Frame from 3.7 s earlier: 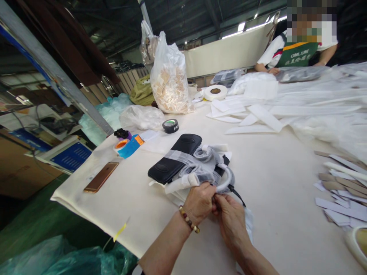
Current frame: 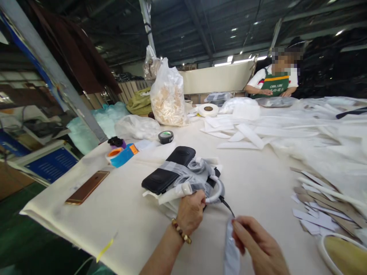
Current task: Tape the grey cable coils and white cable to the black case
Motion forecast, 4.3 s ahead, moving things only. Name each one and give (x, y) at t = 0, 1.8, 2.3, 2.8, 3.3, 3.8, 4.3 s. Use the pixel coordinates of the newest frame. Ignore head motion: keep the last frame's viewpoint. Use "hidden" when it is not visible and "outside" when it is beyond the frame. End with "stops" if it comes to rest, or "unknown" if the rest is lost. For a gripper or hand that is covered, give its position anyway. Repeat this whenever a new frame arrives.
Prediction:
black case bundled with grey and white cables: (185, 177) (182, 182) (184, 181) (186, 180) (182, 187) (182, 193) (181, 186)

